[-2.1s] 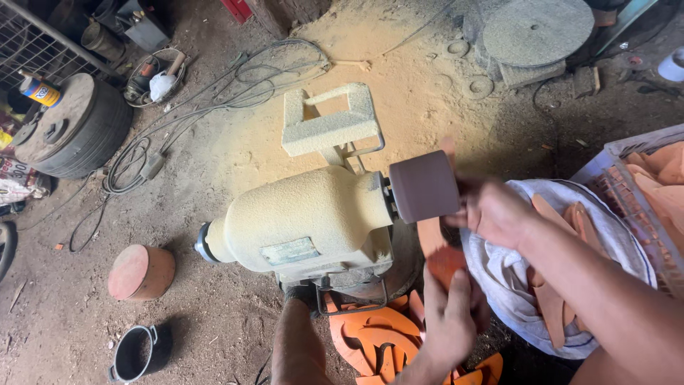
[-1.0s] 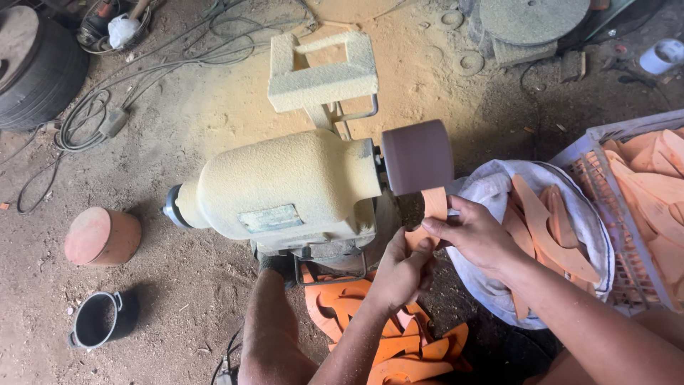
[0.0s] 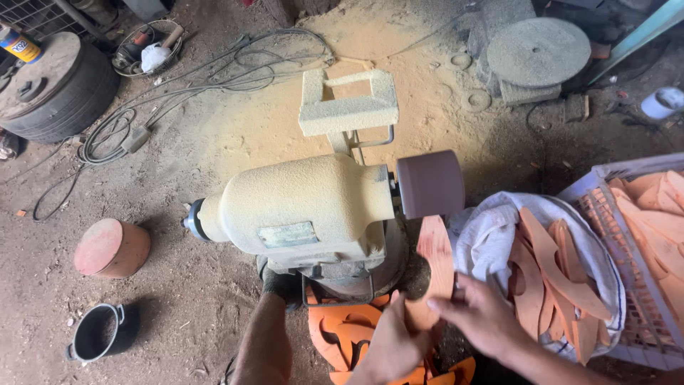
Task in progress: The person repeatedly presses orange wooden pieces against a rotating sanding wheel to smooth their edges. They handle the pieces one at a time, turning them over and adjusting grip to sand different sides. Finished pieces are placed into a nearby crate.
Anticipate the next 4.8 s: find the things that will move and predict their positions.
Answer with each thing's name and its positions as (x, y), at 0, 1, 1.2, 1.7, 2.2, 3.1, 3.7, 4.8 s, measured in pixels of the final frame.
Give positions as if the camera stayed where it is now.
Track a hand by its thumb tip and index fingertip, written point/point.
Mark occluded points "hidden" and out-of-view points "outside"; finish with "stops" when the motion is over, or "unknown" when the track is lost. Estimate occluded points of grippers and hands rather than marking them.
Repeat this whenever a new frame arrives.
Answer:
curved orange wooden piece: (439, 267) (433, 261) (427, 221) (446, 279) (442, 233) (432, 226) (422, 252) (419, 241)
left hand: (441, 323)/(427, 290) (432, 318)/(418, 292) (424, 275)/(417, 250) (435, 336)/(424, 301) (437, 296)/(426, 273) (450, 236)/(449, 233) (457, 299)/(444, 277) (453, 278)/(451, 272)
right hand: (429, 300)/(423, 281) (424, 293)/(420, 277) (422, 245)/(420, 231) (433, 307)/(424, 290) (436, 265)/(430, 252) (493, 128)/(445, 156) (495, 178)/(433, 217) (502, 181)/(430, 212)

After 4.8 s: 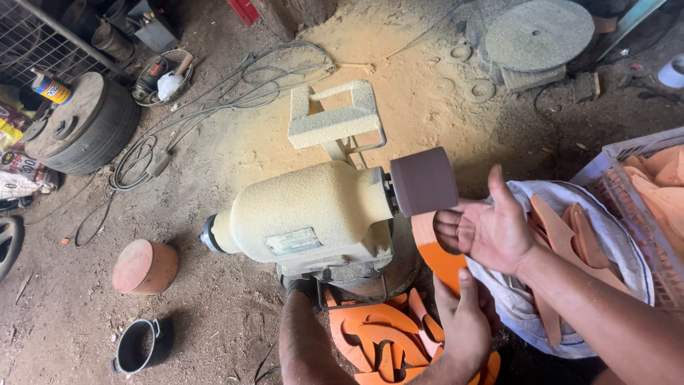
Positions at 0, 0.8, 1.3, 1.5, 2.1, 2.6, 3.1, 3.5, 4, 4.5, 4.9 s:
curved orange wooden piece: (426, 237) (418, 247) (438, 254) (438, 225) (435, 223) (465, 283) (454, 237) (426, 225) (445, 236) (427, 222) (443, 227)
left hand: (464, 271)/(463, 266) (452, 282)/(456, 285) (466, 313)/(458, 303) (441, 258)/(452, 261) (444, 244)/(442, 240) (445, 315)/(450, 297) (449, 263)/(450, 268) (444, 235)/(443, 239) (447, 298)/(436, 263) (440, 250)/(425, 223) (441, 290)/(432, 248)
right hand: (503, 171)/(436, 208) (493, 192)/(426, 218) (481, 216)/(462, 232) (469, 183)/(465, 181) (455, 148)/(451, 151) (504, 275)/(520, 244) (463, 258)/(446, 247) (444, 226)/(435, 221) (452, 266)/(438, 250) (432, 229)/(423, 213) (447, 269)/(438, 235)

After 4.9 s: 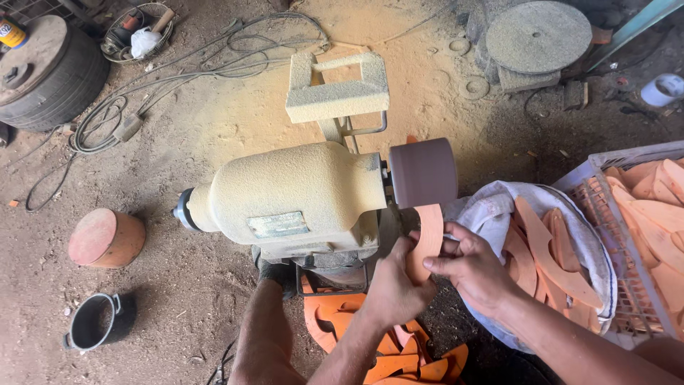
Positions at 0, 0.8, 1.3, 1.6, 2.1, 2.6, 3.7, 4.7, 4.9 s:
curved orange wooden piece: (431, 221) (438, 217) (438, 234) (437, 258) (437, 214) (442, 276) (536, 249) (533, 243) (533, 243)
curved orange wooden piece: hidden hidden hidden hidden hidden hidden hidden (437, 326) (449, 272)
left hand: (424, 284)/(418, 242) (429, 280)/(421, 243) (437, 304)/(427, 272) (446, 334)/(432, 284) (435, 280)/(424, 234) (449, 357)/(435, 299) (391, 343)/(372, 337) (448, 305)/(443, 296) (451, 319)/(424, 294)
right hand: (430, 263)/(425, 229) (434, 232)/(427, 217) (435, 258)/(431, 235) (437, 285)/(438, 264) (432, 225)/(422, 207) (443, 307)/(446, 283) (550, 259)/(582, 250) (455, 302)/(447, 295) (461, 255)/(454, 253)

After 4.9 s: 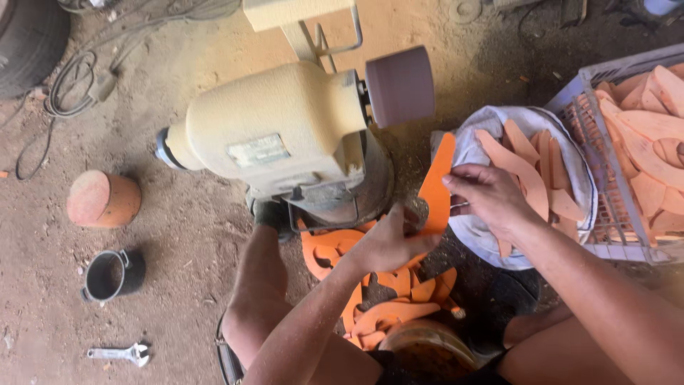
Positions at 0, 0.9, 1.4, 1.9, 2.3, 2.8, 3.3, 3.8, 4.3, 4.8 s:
curved orange wooden piece: (436, 198) (417, 142) (424, 197) (409, 139) (419, 165) (417, 139) (427, 201) (404, 140) (412, 142) (410, 136)
left hand: (437, 240)/(413, 221) (420, 178)/(413, 154) (428, 258)/(428, 230) (420, 169)/(414, 155) (427, 220)/(425, 196) (421, 188)/(418, 169) (439, 252)/(436, 231) (420, 156)/(414, 149) (428, 174)/(419, 150) (428, 161)/(424, 151)
right hand: (448, 180)/(442, 181) (421, 157)/(410, 140) (425, 236)/(416, 217) (409, 148)/(398, 132) (420, 201)/(412, 177) (419, 166)/(409, 144) (430, 240)/(421, 218) (490, 69)/(408, 112) (493, 82)/(415, 122) (497, 84)/(412, 120)

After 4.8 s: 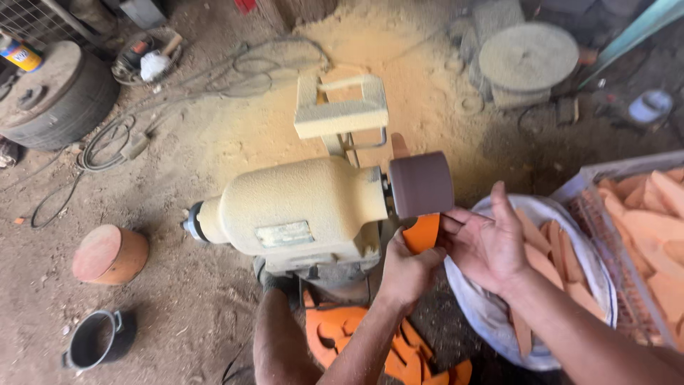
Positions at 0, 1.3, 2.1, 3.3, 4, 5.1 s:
curved orange wooden piece: (425, 224) (440, 238) (425, 247) (421, 261) (435, 273) (427, 238)
left hand: (443, 249)/(439, 239) (452, 264)/(454, 254) (466, 289)/(458, 270) (459, 298)/(458, 284) (433, 313)/(418, 294) (421, 294)/(422, 272)
right hand: (507, 185)/(427, 207) (458, 279)/(462, 266) (460, 302)/(464, 285) (463, 323)/(468, 298) (443, 298)/(442, 290) (429, 271)/(425, 240)

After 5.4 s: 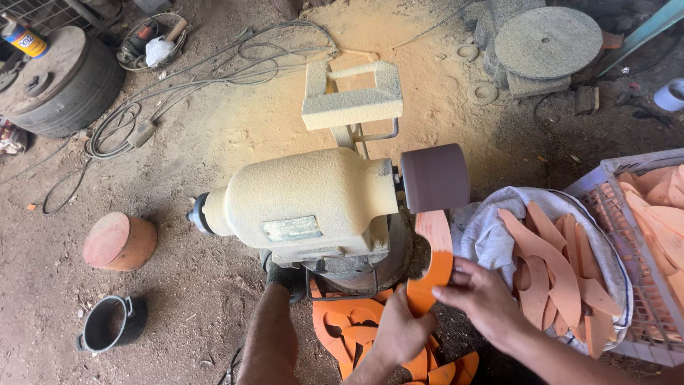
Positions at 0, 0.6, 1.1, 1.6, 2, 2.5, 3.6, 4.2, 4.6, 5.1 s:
curved orange wooden piece: (440, 255) (441, 235) (436, 220) (437, 221) (434, 220) (442, 241) (444, 217) (434, 232) (434, 249) (429, 222)
left hand: (431, 312)/(429, 291) (431, 301)/(428, 273) (441, 271)/(437, 249) (455, 259)/(444, 235) (451, 253)/(442, 237) (452, 304)/(447, 268) (453, 226)/(456, 215) (457, 269)/(458, 255) (455, 282)/(453, 267) (449, 244)/(449, 226)
right hand: (437, 293)/(433, 262) (441, 274)/(439, 245) (442, 245)/(434, 224) (468, 256)/(445, 214) (466, 254)/(441, 211) (467, 293)/(445, 255) (450, 246)/(471, 228) (453, 285)/(464, 258) (448, 300)/(456, 275) (439, 256)/(455, 247)

